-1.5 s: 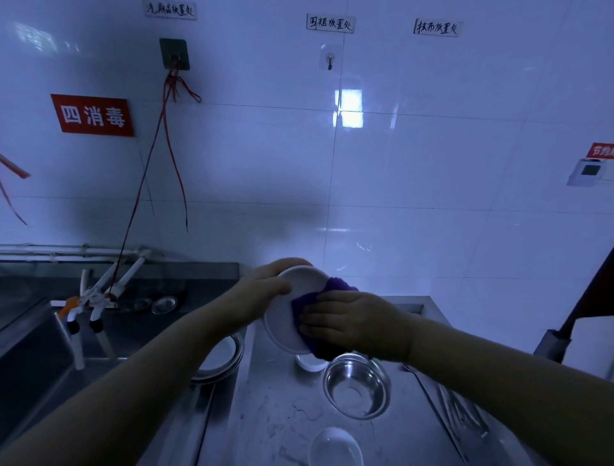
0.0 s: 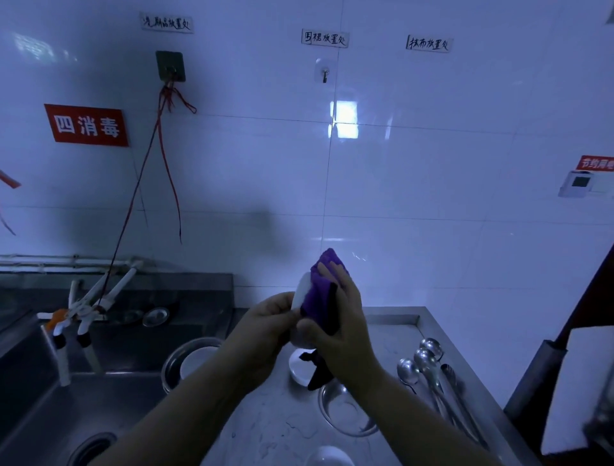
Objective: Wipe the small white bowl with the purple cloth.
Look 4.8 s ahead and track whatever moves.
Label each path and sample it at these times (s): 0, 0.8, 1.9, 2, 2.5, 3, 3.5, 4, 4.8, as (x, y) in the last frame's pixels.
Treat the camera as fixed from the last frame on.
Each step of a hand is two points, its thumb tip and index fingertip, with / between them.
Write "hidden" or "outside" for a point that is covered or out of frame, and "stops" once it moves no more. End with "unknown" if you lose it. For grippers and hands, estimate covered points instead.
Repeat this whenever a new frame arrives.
purple cloth: (321, 288) (335, 275) (317, 278) (317, 274) (333, 277) (300, 280) (280, 336) (301, 379) (359, 390)
small white bowl: (307, 296) (310, 290) (297, 291) (294, 288) (302, 280) (296, 322) (233, 306) (220, 330) (203, 360)
left hand: (304, 314)/(318, 305) (290, 287)/(307, 274) (287, 284)/(296, 278) (288, 289)/(300, 278) (280, 283)/(296, 276) (273, 316)/(286, 308) (210, 306)/(217, 304) unknown
right hand: (295, 316)/(313, 271) (331, 279)/(328, 259) (303, 311)/(307, 280) (306, 295)/(307, 270) (321, 298)/(326, 267) (304, 285)/(291, 280) (283, 321)/(278, 323) (309, 363)/(306, 368) (370, 380)/(366, 384)

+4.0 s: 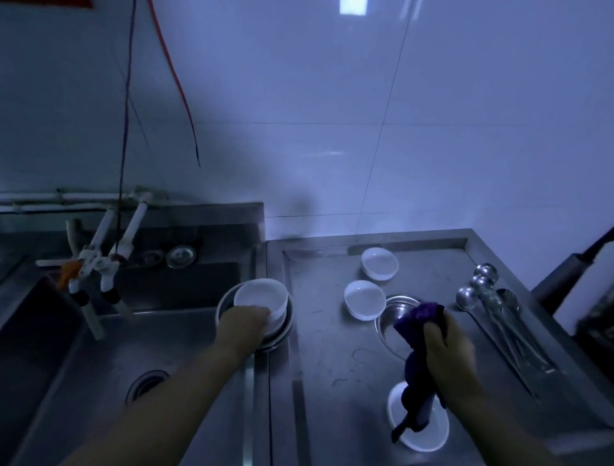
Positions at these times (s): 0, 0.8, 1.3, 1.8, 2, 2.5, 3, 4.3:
purple cloth: (417, 341) (491, 351) (520, 367) (506, 355) (501, 353) (571, 291) (601, 330) (543, 313)
small white bowl: (292, 282) (261, 307) stops
small white bowl: (420, 419) (420, 419) (428, 416) (438, 389) (453, 376) (521, 339) (566, 275) (610, 296)
right hand: (426, 323)/(421, 329) (508, 341)/(497, 343) (526, 355)/(526, 356) (509, 336)/(510, 340) (501, 331)/(503, 336) (571, 303)/(575, 280) (506, 335)/(512, 283) (482, 331)/(483, 299)

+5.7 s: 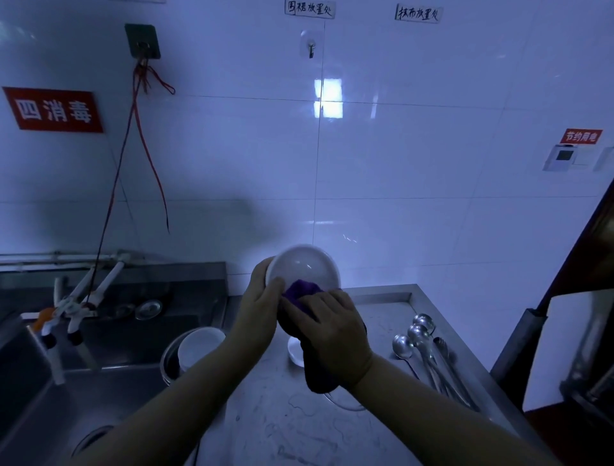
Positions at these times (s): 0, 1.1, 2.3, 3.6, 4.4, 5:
purple cloth: (303, 300) (310, 296) (298, 300) (316, 309) (335, 263) (360, 283)
small white bowl: (302, 279) (306, 276) (300, 280) (298, 306) (317, 291) (334, 284)
left hand: (282, 277)/(285, 259) (292, 284)/(295, 258) (280, 278)/(287, 252) (293, 298)/(296, 260) (316, 301)/(330, 289) (318, 286)/(330, 270)
right hand: (285, 315)/(283, 296) (296, 308)/(292, 296) (288, 322)/(285, 299) (317, 321)/(312, 317) (331, 281)/(321, 256) (368, 264)/(361, 278)

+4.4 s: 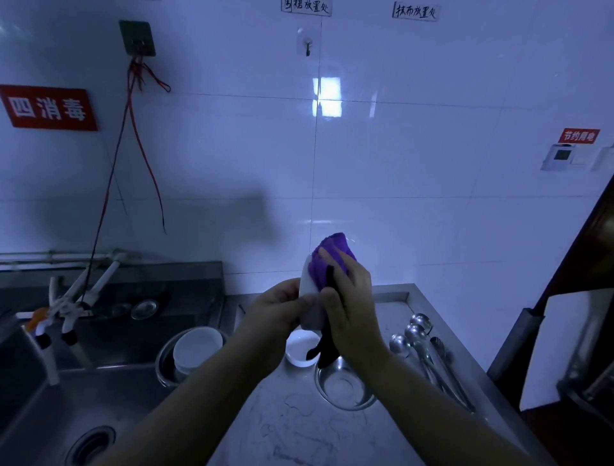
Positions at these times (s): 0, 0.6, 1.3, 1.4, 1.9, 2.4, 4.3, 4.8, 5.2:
purple cloth: (328, 263) (354, 283) (370, 266) (367, 261) (367, 285) (399, 285) (312, 352) (341, 353) (349, 362)
small white bowl: (311, 291) (325, 285) (336, 287) (338, 288) (318, 279) (345, 285) (195, 341) stops
left hand: (310, 302)/(324, 289) (311, 286)/(324, 270) (325, 283)/(338, 270) (333, 286)/(345, 274) (323, 280)/(328, 273) (344, 295)/(356, 288) (209, 348)/(213, 338) (294, 352)/(291, 362) (293, 356)/(293, 355)
right hand: (324, 281)/(315, 256) (362, 264)/(355, 278) (374, 273)/(365, 254) (372, 262)/(362, 244) (357, 305)/(357, 278) (390, 300)/(391, 277) (315, 328)/(310, 334) (345, 330)/(339, 338) (353, 341)/(345, 346)

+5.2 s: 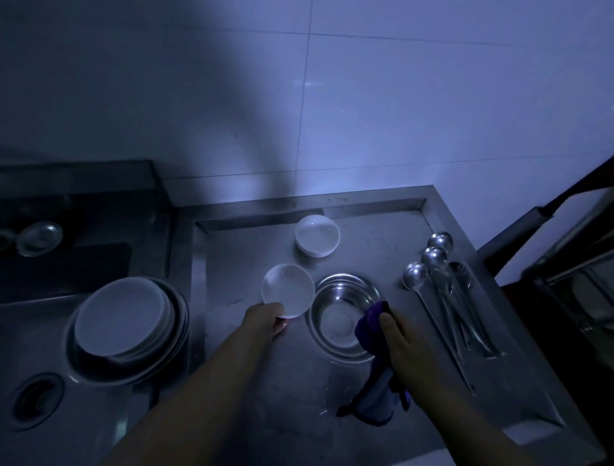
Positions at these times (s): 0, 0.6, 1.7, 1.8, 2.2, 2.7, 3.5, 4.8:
purple cloth: (377, 351) (392, 399) outside outside outside outside outside outside
small white bowl: (288, 290) (270, 324) (447, 389) (457, 388) (500, 358) (496, 392) (506, 356) (515, 304)
left hand: (282, 312)/(282, 306) (283, 380)/(255, 354) outside outside outside unknown
right hand: (382, 315)/(371, 324) (387, 353)/(372, 348) outside outside outside outside outside outside

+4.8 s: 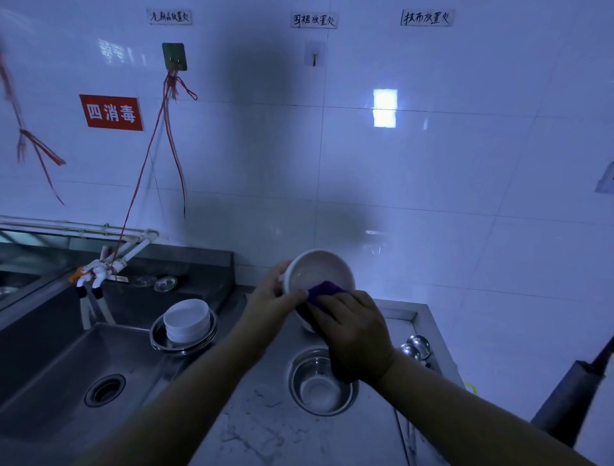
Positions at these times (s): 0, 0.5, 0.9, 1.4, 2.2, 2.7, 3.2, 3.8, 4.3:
purple cloth: (322, 296) (318, 324) (342, 311) (381, 295) (372, 287) (360, 294) (354, 281) (351, 286) (371, 297)
small white bowl: (319, 282) (309, 328) (332, 300) (339, 314) (353, 297) (332, 290) (336, 299) (326, 289) (337, 291)
left hand: (307, 291)/(305, 265) (304, 309)/(314, 307) (301, 326)/(316, 314) (323, 325)/(325, 325) (341, 305)/(351, 292) (311, 289)/(326, 278) (330, 299)/(344, 290) (327, 295)/(339, 288) (311, 293)/(327, 285)
right hand: (307, 315)/(308, 302) (322, 337)/(312, 334) (342, 331)/(333, 319) (375, 291)/(378, 266) (373, 253)/(362, 269) (357, 300)/(358, 280) (351, 278)/(350, 260) (334, 309)/(339, 284) (379, 291)/(374, 277)

